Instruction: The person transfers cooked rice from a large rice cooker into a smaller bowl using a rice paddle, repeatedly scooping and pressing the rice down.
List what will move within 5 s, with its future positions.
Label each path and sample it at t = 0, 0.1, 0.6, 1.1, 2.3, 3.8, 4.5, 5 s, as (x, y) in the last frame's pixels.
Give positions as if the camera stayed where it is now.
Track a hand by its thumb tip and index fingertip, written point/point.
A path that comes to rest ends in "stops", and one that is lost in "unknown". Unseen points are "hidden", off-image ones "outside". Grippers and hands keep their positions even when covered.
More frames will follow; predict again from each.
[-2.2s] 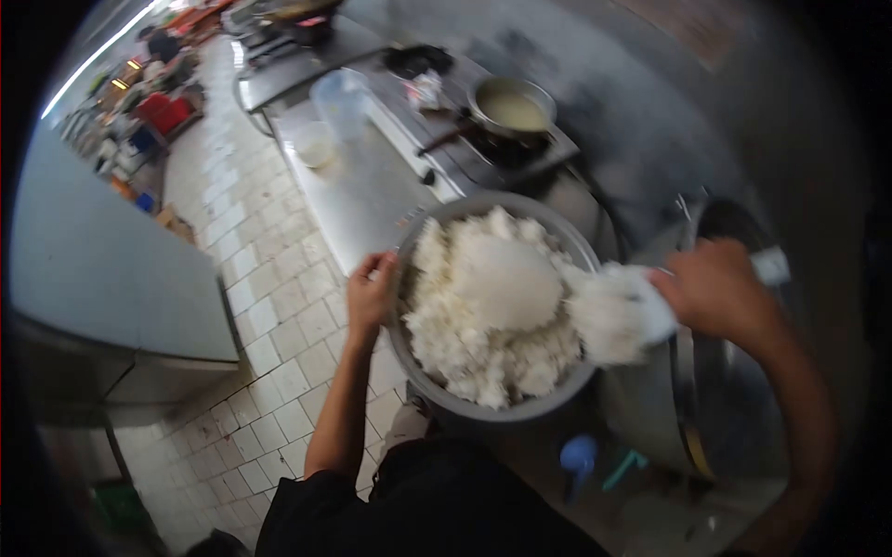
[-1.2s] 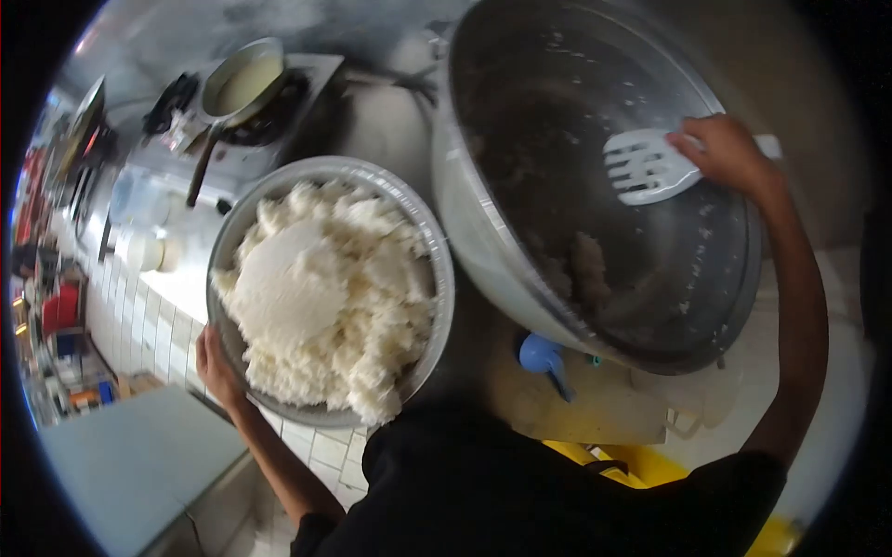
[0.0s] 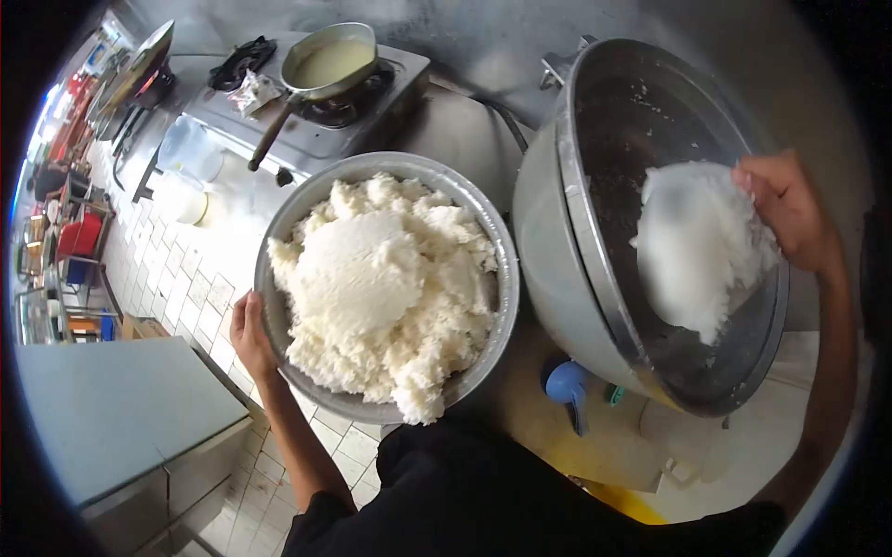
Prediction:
round metal bowl of rice: (386, 288) (386, 289) (380, 292) (385, 286) (364, 291) (382, 291) stops
white slotted rice paddle: (725, 230) (699, 223) (506, 267) (736, 204) (615, 277) (492, 248) (560, 273) (500, 342)
left hand: (252, 298)/(260, 293) (251, 296)/(260, 290) (250, 299)/(261, 291) (247, 299)/(256, 295) (239, 311)/(237, 298) (249, 299)/(259, 291) (252, 302)/(262, 294) (254, 307)/(266, 295)
right hand: (739, 178)/(752, 210) (714, 162)/(747, 187) (506, 233)/(549, 235) (749, 179)/(759, 200) (624, 259)/(640, 275) (481, 219)/(523, 210) (492, 322)/(500, 304) (469, 368)/(488, 327)

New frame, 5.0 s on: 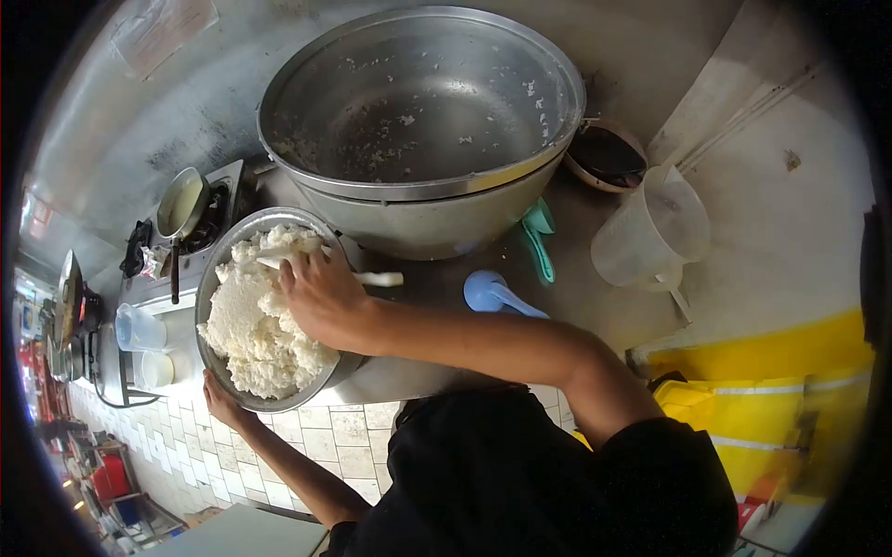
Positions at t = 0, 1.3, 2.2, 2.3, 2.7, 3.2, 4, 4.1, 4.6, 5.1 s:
white slotted rice paddle: (314, 269) (276, 314) (273, 327) (273, 327) (266, 315) (154, 288) (189, 277) (159, 275) (185, 335) (169, 347)
left hand: (206, 372)/(215, 366) (271, 427)/(277, 421) (267, 428)/(274, 426) (264, 427)/(270, 422) (251, 420)/(260, 420) (202, 373)/(214, 370) (202, 375)/(210, 365) stops
right hand: (306, 298)/(298, 264) (296, 340)/(298, 345) (301, 432)/(298, 411) (305, 429)/(306, 415) (323, 363)/(316, 339) (98, 223)/(126, 256) (127, 226)/(148, 241) (90, 208)/(109, 235) (127, 305)/(147, 322) (118, 334)/(133, 336)

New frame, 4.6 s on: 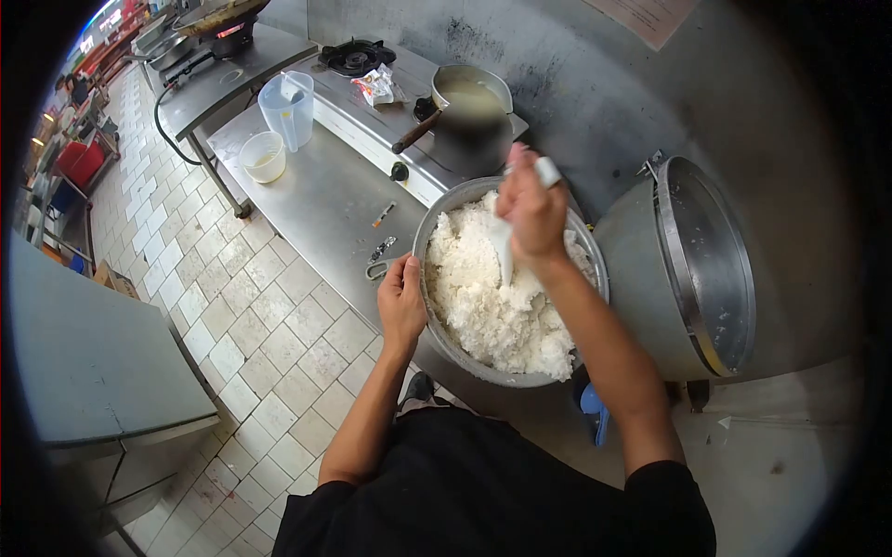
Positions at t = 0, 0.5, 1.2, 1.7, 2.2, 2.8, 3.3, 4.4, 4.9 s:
white slotted rice paddle: (507, 240) (499, 234) (566, 205) (616, 213) (581, 233) (530, 209) (606, 178) (573, 221) (615, 296)
right hand: (520, 149)/(517, 190) (490, 150)/(514, 186) (612, 112)/(599, 149) (670, 139)/(661, 174) (601, 161)/(608, 193) (518, 137)/(536, 163) (659, 99)/(654, 121) (619, 143)/(607, 164) (662, 242)/(653, 261)

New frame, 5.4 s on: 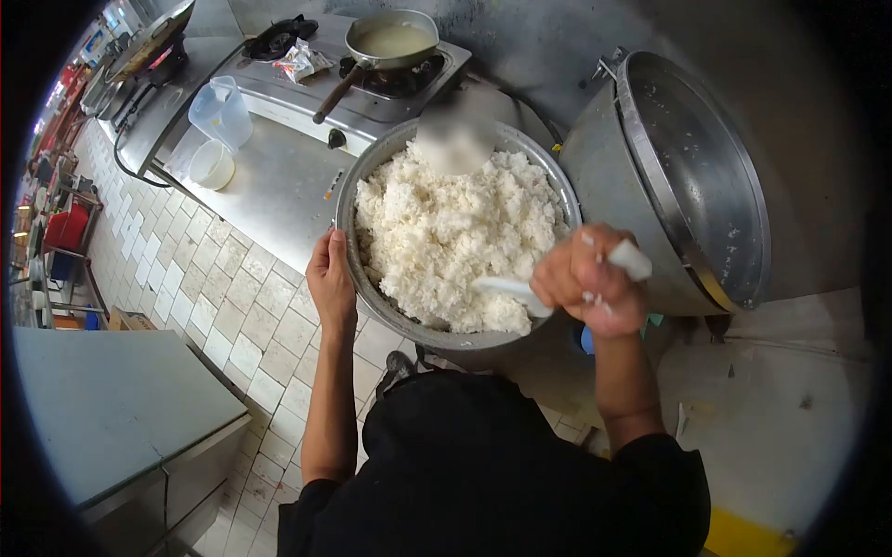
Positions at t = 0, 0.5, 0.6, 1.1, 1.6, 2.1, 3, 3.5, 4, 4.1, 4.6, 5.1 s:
white slotted rice paddle: (537, 292) (599, 257) (626, 290) (591, 265) (548, 256) (401, 293) (413, 254) (514, 212) (538, 202) (549, 193) (500, 111) (526, 120)
right hand: (597, 272)/(606, 284) (754, 236)/(724, 265) (796, 275)/(758, 297) (728, 215)/(698, 250) (621, 162)/(617, 198) (424, 200)/(441, 241) (455, 121)/(459, 175) (610, 111)/(580, 147) (600, 101)/(596, 146) (642, 97)/(625, 147) (496, 83)/(517, 112) (537, 69)/(546, 103)

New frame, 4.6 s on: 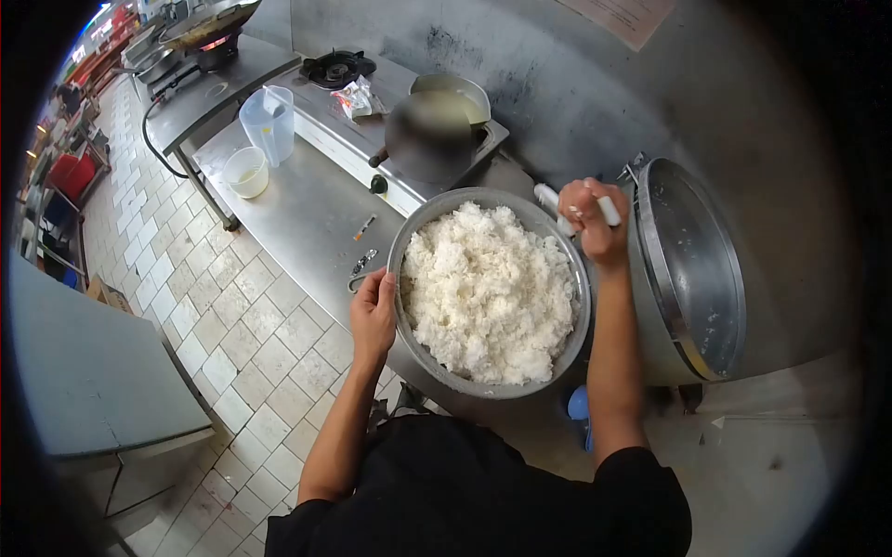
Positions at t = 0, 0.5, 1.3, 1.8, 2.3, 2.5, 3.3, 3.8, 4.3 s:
round metal bowl of rice: (489, 292) (491, 294) (490, 293) (490, 295) (493, 296) (493, 295) (451, 312) (373, 292) (384, 299)
white slotted rice paddle: (566, 206) (584, 217) (594, 247) (606, 271) (625, 284) (611, 292) (655, 396) (587, 397) (604, 370)
left hand: (390, 276)/(396, 271) (390, 275)/(397, 271) (391, 275)/(397, 271) (391, 275)/(399, 272) (393, 275)/(399, 273) (393, 276)/(397, 273) (340, 304)/(340, 296) (285, 239)/(283, 235) (291, 239)/(287, 237)
right hand: (573, 187)/(577, 209) (606, 184)/(603, 208) (605, 212)/(605, 232) (628, 228)/(627, 254) (654, 255)/(648, 281) (645, 259)/(639, 283) (726, 440)/(711, 418) (612, 437)/(600, 427) (524, 350)/(530, 327)

